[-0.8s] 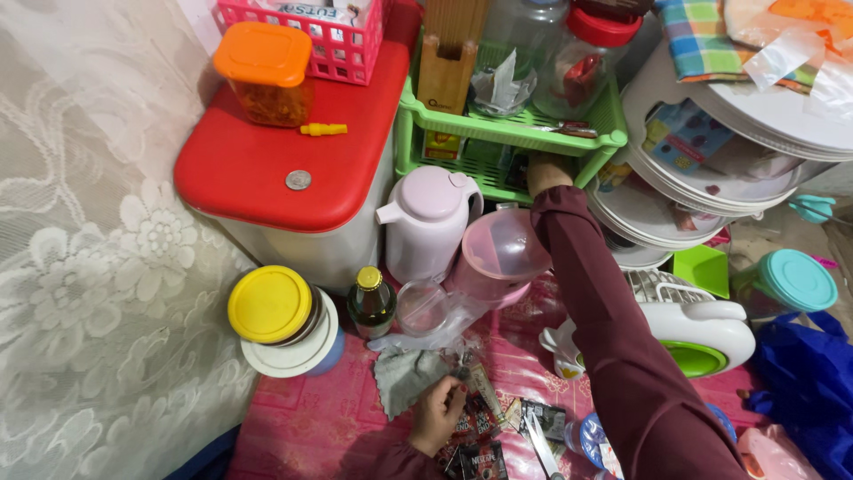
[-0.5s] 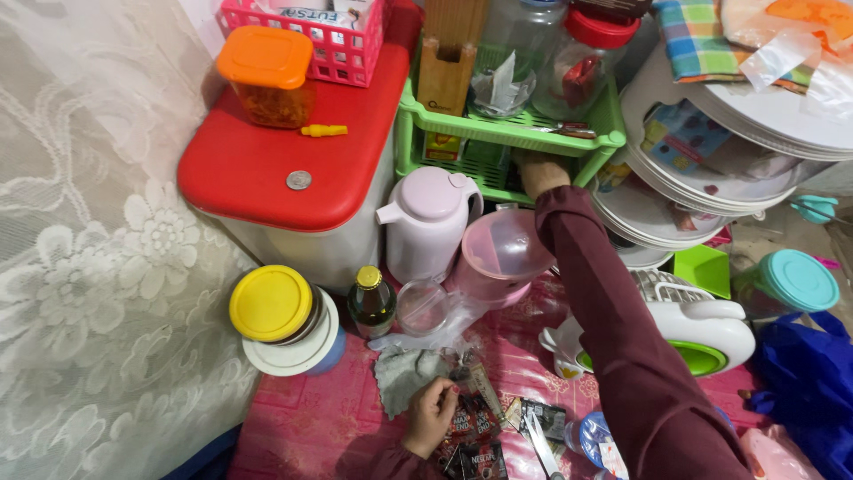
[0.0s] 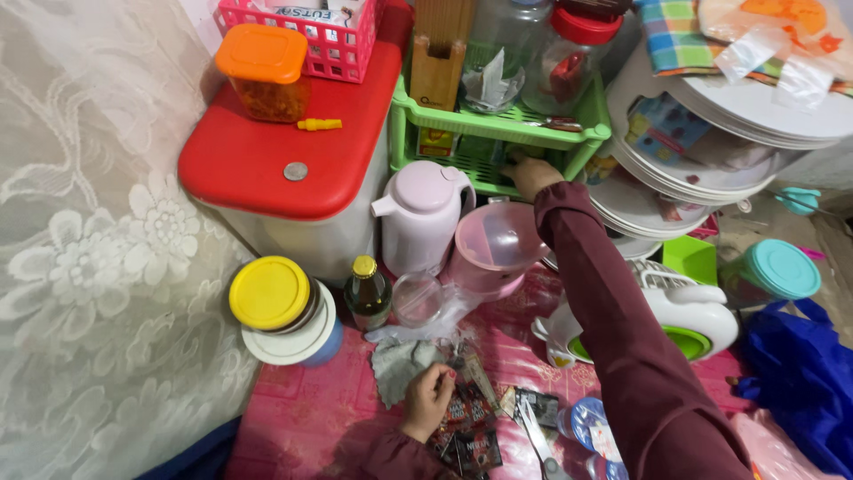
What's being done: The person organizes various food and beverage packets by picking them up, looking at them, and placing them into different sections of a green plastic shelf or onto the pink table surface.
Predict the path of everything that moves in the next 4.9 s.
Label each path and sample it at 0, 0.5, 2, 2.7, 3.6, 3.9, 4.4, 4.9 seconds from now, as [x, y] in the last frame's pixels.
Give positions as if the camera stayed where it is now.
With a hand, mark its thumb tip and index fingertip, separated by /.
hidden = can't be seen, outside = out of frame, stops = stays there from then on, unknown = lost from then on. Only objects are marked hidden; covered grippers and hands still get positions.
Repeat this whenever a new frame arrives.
red and black drink sachet: [467, 408] [467, 408] [475, 399] [492, 400] [530, 235] [514, 167] hidden hidden
red and black drink sachet: hidden hidden hidden [490, 421] [466, 354] [463, 339] [458, 315] [451, 249]
left hand: [451, 374]/[450, 374] [430, 390]/[434, 381] [446, 463]/[440, 426] [474, 416]/[471, 405] [455, 365]/[461, 363] [450, 351]/[458, 347] [447, 325]/[456, 323] [442, 268]/[451, 266]
right hand: [520, 178]/[500, 171] [517, 311]/[500, 284] [497, 407]/[497, 402] [512, 412]/[512, 413] [553, 247]/[555, 247] [535, 179]/[536, 177] [503, 143]/[504, 152] [496, 144]/[501, 147]

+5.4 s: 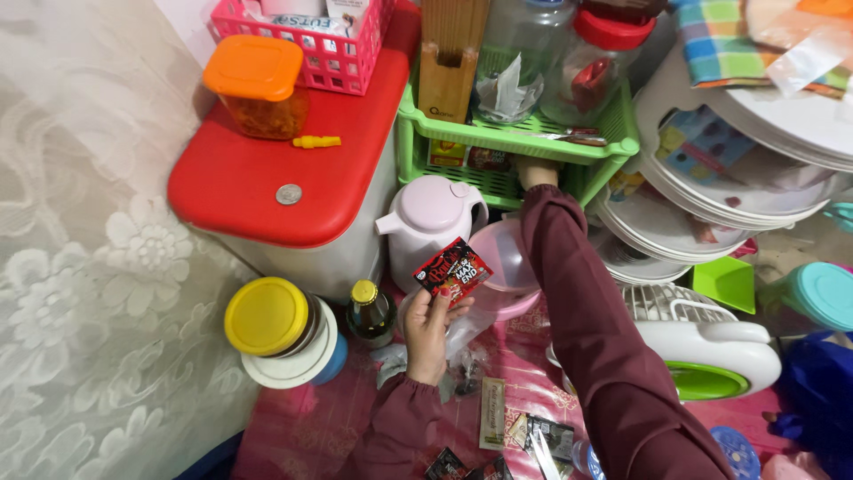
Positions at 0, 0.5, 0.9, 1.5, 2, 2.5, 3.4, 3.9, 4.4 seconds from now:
red and black drink sachet: [453, 271] [477, 296] [499, 304] [517, 176] hidden hidden [543, 186] hidden hidden
left hand: [444, 289]/[454, 286] [462, 313]/[472, 309] [466, 332]/[474, 319] [440, 324]/[450, 309] [444, 314]/[456, 302] [443, 309]/[455, 298] [443, 349]/[451, 329] [455, 447]/[445, 417] outside
right hand: [515, 147]/[523, 142] [534, 235]/[519, 236] [523, 304]/[521, 310] [541, 172]/[544, 169] [512, 156]/[518, 158] [509, 153]/[515, 155] [528, 211]/[526, 207] [548, 425]/[546, 412] outside/[540, 455]

